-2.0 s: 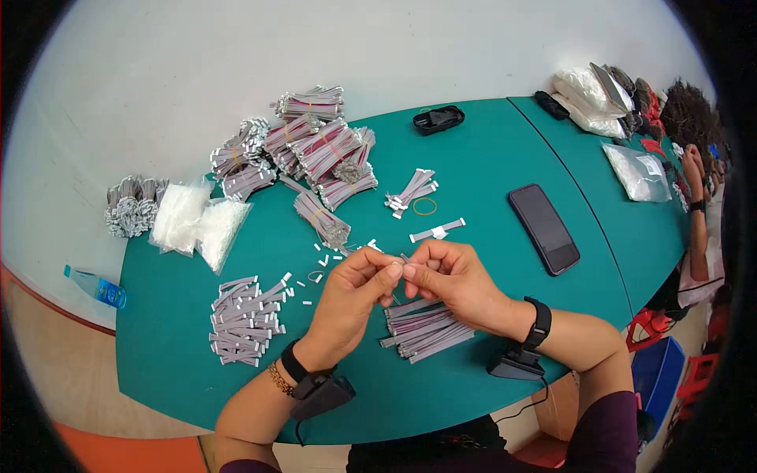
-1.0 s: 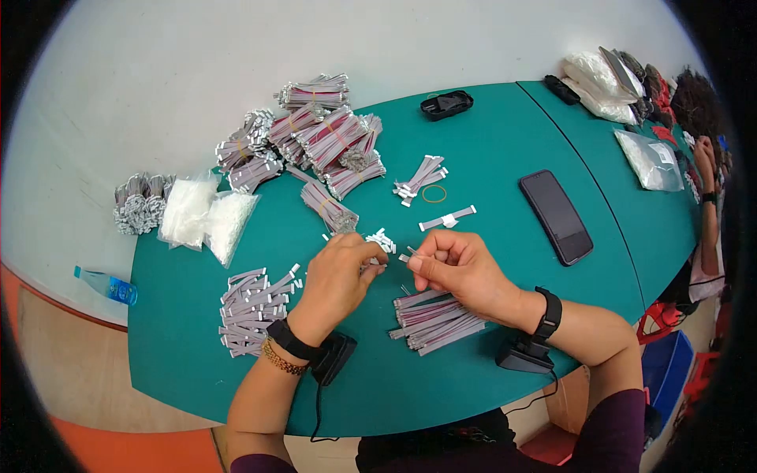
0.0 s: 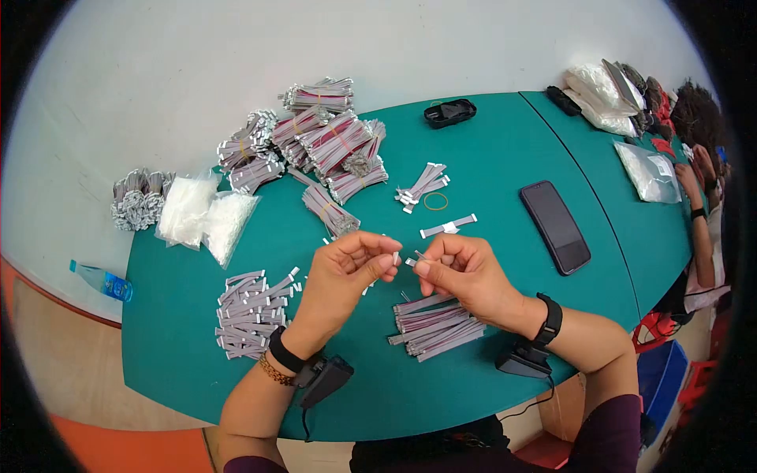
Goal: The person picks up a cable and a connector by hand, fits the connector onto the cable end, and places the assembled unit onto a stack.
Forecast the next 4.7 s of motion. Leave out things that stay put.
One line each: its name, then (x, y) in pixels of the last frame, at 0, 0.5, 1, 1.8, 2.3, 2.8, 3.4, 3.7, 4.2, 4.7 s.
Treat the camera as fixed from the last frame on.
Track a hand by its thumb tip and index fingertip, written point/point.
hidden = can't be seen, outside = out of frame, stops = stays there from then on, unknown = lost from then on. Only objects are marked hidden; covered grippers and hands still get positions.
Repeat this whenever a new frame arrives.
gray ribbon cable: (418, 259) (415, 267) (418, 268) (420, 270) (423, 271) (423, 270) (425, 269) (424, 269) (430, 273) (424, 276)
small white connector: (395, 258) (401, 265) (405, 267) (408, 271) (411, 271) (413, 272) (412, 268) (410, 269) (409, 272) (410, 277)
left hand: (391, 258)/(395, 246) (395, 265)/(404, 254) (398, 266)/(408, 256) (403, 269)/(407, 262) (405, 274)/(408, 262) (406, 276)/(409, 264) (407, 274)/(411, 261) (405, 278)/(409, 260) (404, 281)/(407, 264) (405, 284)/(408, 267)
right hand: (420, 267)/(424, 273) (418, 275)/(424, 281) (419, 276)/(425, 282) (419, 278)/(431, 285) (422, 279)/(434, 287) (422, 278)/(432, 286) (423, 275)/(431, 284) (421, 275)/(429, 285) stops

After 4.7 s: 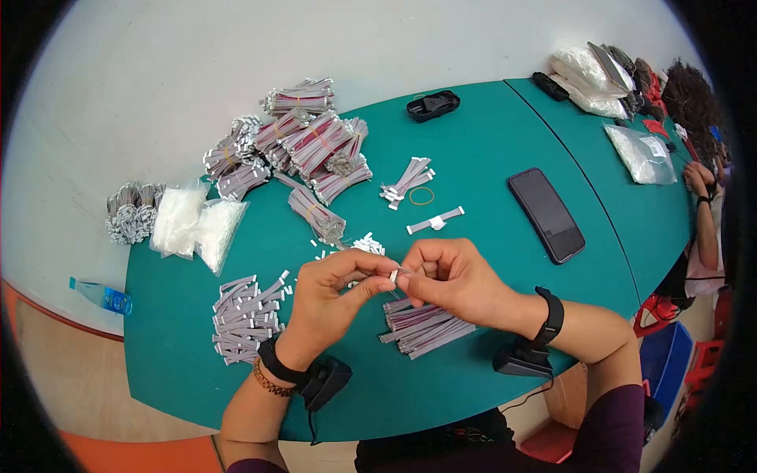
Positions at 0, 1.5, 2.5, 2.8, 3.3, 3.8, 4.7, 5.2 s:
left hand: (388, 283)/(390, 265) (387, 269)/(387, 261) (390, 268)/(390, 264) (390, 267)/(389, 266) (388, 263)/(389, 265) (382, 261)/(385, 275) (382, 265)/(383, 281) (382, 266)/(385, 283)

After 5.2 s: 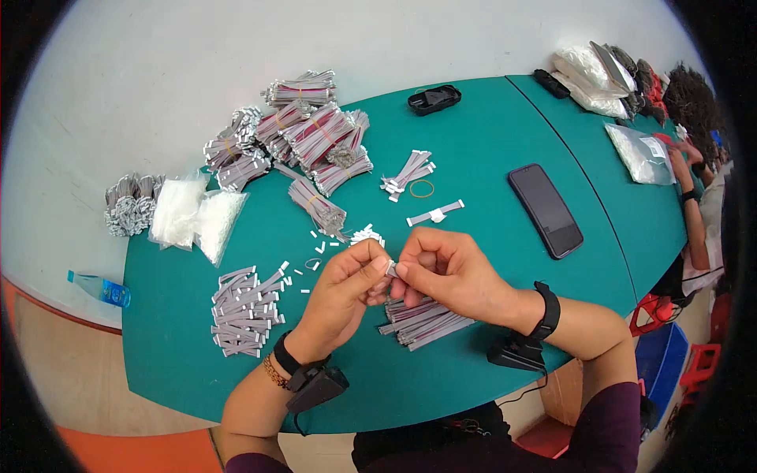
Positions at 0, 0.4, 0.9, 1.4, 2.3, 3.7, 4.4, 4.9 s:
gray ribbon cable: (395, 272) (396, 273) (397, 273) (400, 275) (403, 278) (408, 285) (413, 287) (413, 289)

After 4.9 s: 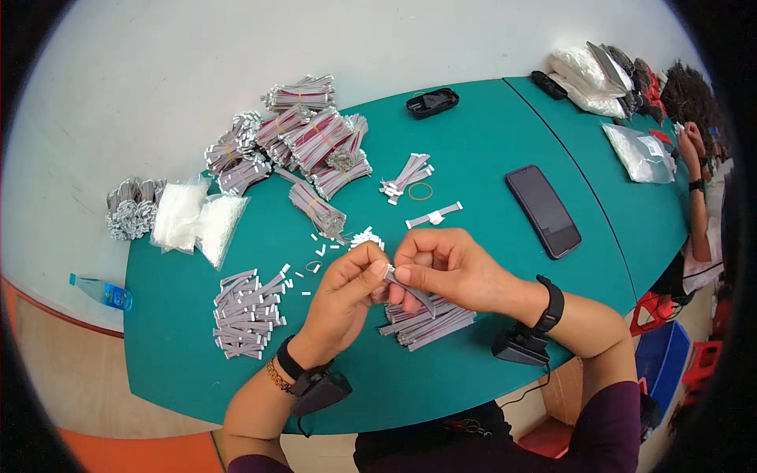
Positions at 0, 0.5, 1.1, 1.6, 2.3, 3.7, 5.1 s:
gray ribbon cable: (412, 290) (397, 268) (396, 270) (389, 270) (390, 262) (395, 274) (411, 287)
small white connector: (388, 272) (393, 258) hidden hidden (387, 255) (387, 266) (391, 268)
left hand: (382, 259)/(385, 277) (389, 262)/(388, 253) (389, 262)/(388, 264) (387, 259)/(383, 257) (380, 251)/(382, 260) (381, 255)/(383, 272) (389, 263)/(381, 274)
right hand: (400, 271)/(402, 281) (402, 258)/(403, 262) (402, 267)/(410, 262) (396, 262)/(399, 264) (398, 259)/(401, 262) (395, 269)/(402, 273) (393, 268)/(402, 277)

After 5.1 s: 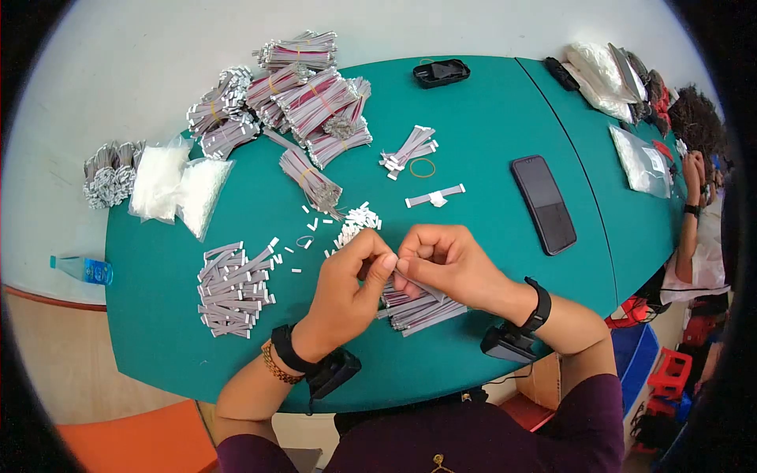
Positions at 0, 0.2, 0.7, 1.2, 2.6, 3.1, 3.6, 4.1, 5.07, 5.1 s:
gray ribbon cable: (416, 283) (402, 273) (400, 272) (403, 276) (413, 281) (413, 281) (412, 280) (404, 264) stops
left hand: (395, 256)/(385, 265) (388, 252)/(381, 264) (392, 255)/(384, 270) (393, 256)/(385, 271) (390, 255)/(380, 271) (393, 255)/(384, 269) (391, 258)/(380, 270) (382, 249)/(376, 266) stops

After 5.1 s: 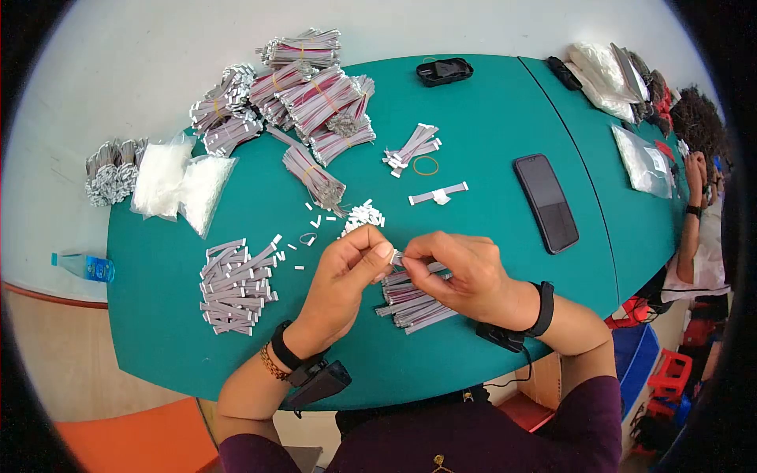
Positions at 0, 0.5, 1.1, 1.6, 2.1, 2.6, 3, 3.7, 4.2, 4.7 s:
gray ribbon cable: (409, 263) (410, 263) (410, 263) (410, 263) (413, 264) (419, 274) (420, 280) (409, 261) stops

